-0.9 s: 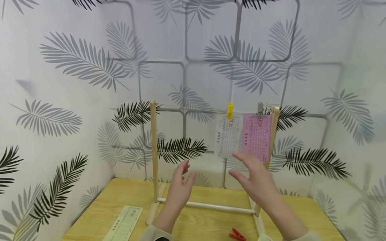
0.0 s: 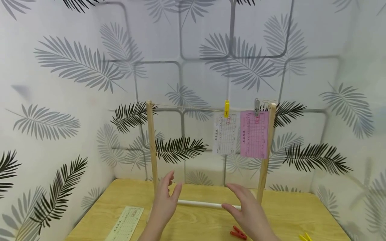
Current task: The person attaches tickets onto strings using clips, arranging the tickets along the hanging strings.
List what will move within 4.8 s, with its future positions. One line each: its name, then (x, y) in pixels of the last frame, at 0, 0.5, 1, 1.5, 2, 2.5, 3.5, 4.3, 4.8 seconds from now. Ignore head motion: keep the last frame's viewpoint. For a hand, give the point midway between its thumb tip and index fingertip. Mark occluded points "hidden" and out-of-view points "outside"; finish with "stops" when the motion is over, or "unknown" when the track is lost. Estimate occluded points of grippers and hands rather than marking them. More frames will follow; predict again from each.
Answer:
pale yellow paper ticket: (125, 224) (125, 224) (125, 224) (125, 224) (125, 224) (125, 224) (129, 222) (128, 222) (131, 217)
left hand: (180, 172) (170, 177) (157, 179) (145, 184) (140, 193) (134, 202) (131, 217) (126, 212) (129, 206)
right hand: (223, 188) (217, 200) (206, 212) (201, 219) (200, 224) (200, 225) (200, 227) (200, 227) (203, 224)

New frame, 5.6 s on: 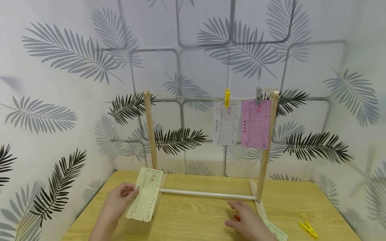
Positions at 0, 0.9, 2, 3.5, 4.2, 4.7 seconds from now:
pale yellow paper ticket: (145, 194) (158, 191) (160, 192) (161, 190) (168, 186) (174, 172)
red clothes clip: (236, 217) (236, 220) (232, 223) (230, 221) (228, 195) (227, 157)
left hand: (144, 184) (155, 181) (157, 183) (159, 180) (165, 176) (170, 165)
right hand: (224, 204) (234, 210) (230, 211) (232, 213) (228, 184) (230, 149)

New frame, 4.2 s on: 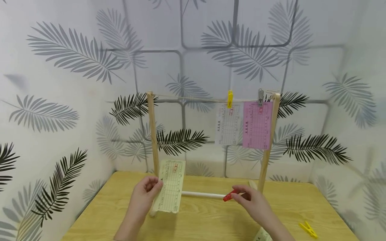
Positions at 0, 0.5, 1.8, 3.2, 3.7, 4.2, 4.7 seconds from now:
pale yellow paper ticket: (169, 186) (176, 172) (193, 141) (202, 129) stops
red clothes clip: (230, 195) (232, 157) (216, 92) (204, 96) (204, 99) stops
left hand: (166, 177) (172, 165) (186, 138) (193, 127) stops
right hand: (229, 185) (232, 150) (217, 89) (203, 92) (203, 94) stops

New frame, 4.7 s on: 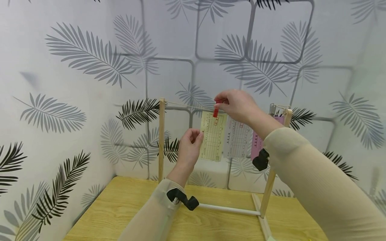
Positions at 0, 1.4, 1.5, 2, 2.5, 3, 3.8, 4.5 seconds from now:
left hand: (203, 133) (198, 135) (197, 135) (197, 140) (199, 151) (212, 167) (236, 198) (247, 218)
right hand: (214, 105) (221, 106) (222, 106) (230, 112) (245, 127) (264, 149) (274, 183) (281, 201)

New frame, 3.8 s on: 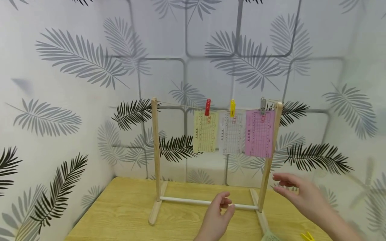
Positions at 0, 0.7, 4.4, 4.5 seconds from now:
left hand: (231, 193) (243, 213) unknown
right hand: (268, 177) (276, 195) (295, 224) (295, 225)

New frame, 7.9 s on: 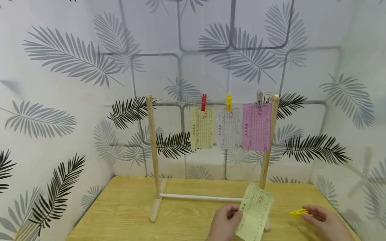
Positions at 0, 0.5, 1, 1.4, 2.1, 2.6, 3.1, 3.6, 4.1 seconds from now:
pale yellow paper ticket: (255, 214) (246, 204) (239, 195) (230, 187) (218, 177) (198, 161) (182, 151) (178, 141) (177, 138)
yellow clothes clip: (299, 212) (291, 198) (281, 184) (273, 176) (258, 162) (241, 144) (221, 126) (201, 108) (188, 98)
left hand: (240, 204) (233, 195) (227, 187) (219, 180) (207, 171) (188, 159) (175, 149) (171, 140) (169, 138)
right hand: (293, 202) (285, 185) (275, 174) (267, 166) (255, 154) (238, 139) (220, 122) (200, 106) (188, 95)

